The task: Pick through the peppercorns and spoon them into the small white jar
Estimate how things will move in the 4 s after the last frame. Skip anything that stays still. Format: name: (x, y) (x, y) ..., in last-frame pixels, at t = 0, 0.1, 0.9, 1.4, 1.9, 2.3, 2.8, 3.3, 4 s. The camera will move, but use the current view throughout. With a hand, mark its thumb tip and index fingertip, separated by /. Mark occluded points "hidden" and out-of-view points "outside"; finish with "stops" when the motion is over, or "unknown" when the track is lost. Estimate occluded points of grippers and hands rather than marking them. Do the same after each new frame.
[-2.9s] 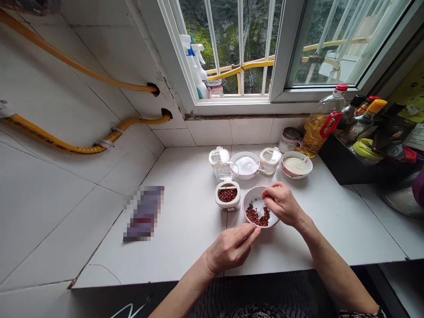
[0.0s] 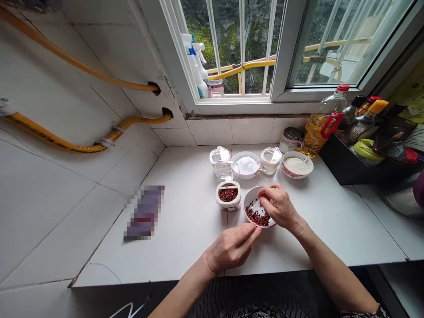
small white plastic spoon: (256, 203) (258, 202) (258, 199) (237, 191) (257, 201) (259, 200) (258, 198) (243, 189) (258, 204)
right hand: (264, 196)/(259, 201) (264, 195)/(260, 201) (268, 189)/(266, 191) (253, 193)/(245, 196) (264, 194)/(260, 198) (268, 189)/(265, 194) (267, 187)/(266, 189) (259, 191)/(253, 195) (267, 194)/(264, 198)

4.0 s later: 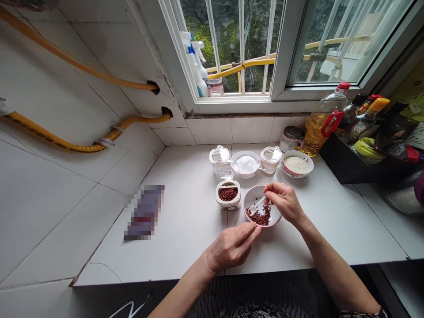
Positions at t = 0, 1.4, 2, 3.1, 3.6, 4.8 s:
small white plastic spoon: (258, 203) (264, 203) (264, 202) (255, 187) (256, 204) (241, 184)
right hand: (267, 193)/(264, 198) (271, 191)/(266, 197) (271, 191)/(267, 196) (268, 188)/(262, 191) (265, 194)/(261, 199) (256, 185)/(253, 186)

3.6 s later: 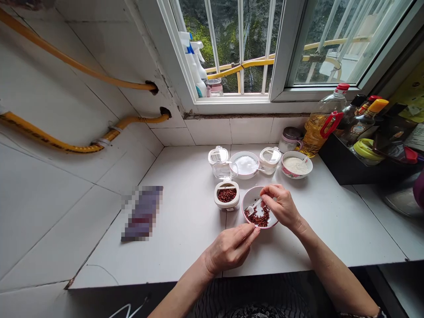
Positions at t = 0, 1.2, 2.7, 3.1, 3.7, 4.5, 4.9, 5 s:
small white plastic spoon: (255, 205) (240, 185) (257, 202) (239, 186) (255, 203) (257, 208) stops
right hand: (264, 195)/(260, 201) (255, 186)/(252, 187) (266, 191)/(264, 194) (253, 187)/(249, 187) (264, 195)/(260, 201) stops

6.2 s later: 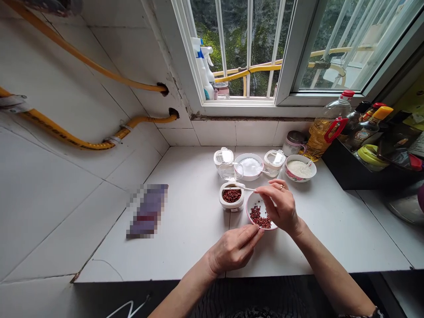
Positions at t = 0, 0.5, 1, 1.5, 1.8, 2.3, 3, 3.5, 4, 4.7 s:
small white plastic spoon: (247, 188) (258, 207) (260, 206) (259, 193) (243, 190) (266, 198) (261, 203) (256, 189) (260, 192) (260, 205)
right hand: (264, 194)/(256, 195) (266, 198)/(262, 204) (269, 196)/(267, 200) (270, 184)/(268, 187) (257, 192)/(250, 195) (273, 191)/(268, 196) (270, 194)/(268, 198) (268, 183)/(266, 185) (271, 189)/(267, 193) (271, 195)/(268, 199)

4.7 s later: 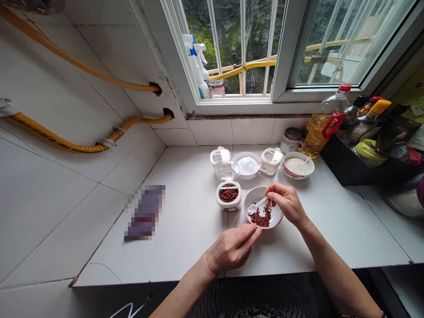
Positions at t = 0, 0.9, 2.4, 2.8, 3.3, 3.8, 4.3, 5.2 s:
small white plastic spoon: (258, 204) (260, 203) (261, 206) (263, 204) (261, 194) (245, 187) (259, 209) (262, 199)
left hand: (248, 240)/(264, 228) (240, 233)/(254, 221) stops
right hand: (268, 194)/(266, 198) (269, 193)/(267, 196) (267, 199)/(264, 207) (270, 193)/(267, 198) (271, 183)/(269, 187) (262, 193)/(253, 194) (264, 197)/(260, 204) (269, 188)/(267, 192)

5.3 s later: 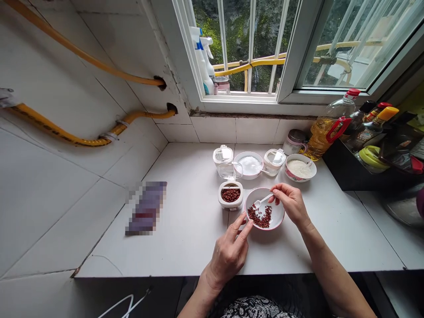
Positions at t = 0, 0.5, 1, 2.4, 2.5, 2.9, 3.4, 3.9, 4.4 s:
small white plastic spoon: (263, 200) (261, 194) (247, 189) (253, 186) (247, 185) (249, 189) (259, 211) (260, 207) (250, 186)
right hand: (272, 189)/(270, 193) (272, 184)/(270, 187) (264, 194)/(255, 196) (266, 183)/(264, 184) (261, 185)/(257, 185) (265, 192)/(258, 194) (265, 199)/(261, 207) (268, 195)/(266, 201) (264, 183)/(260, 185)

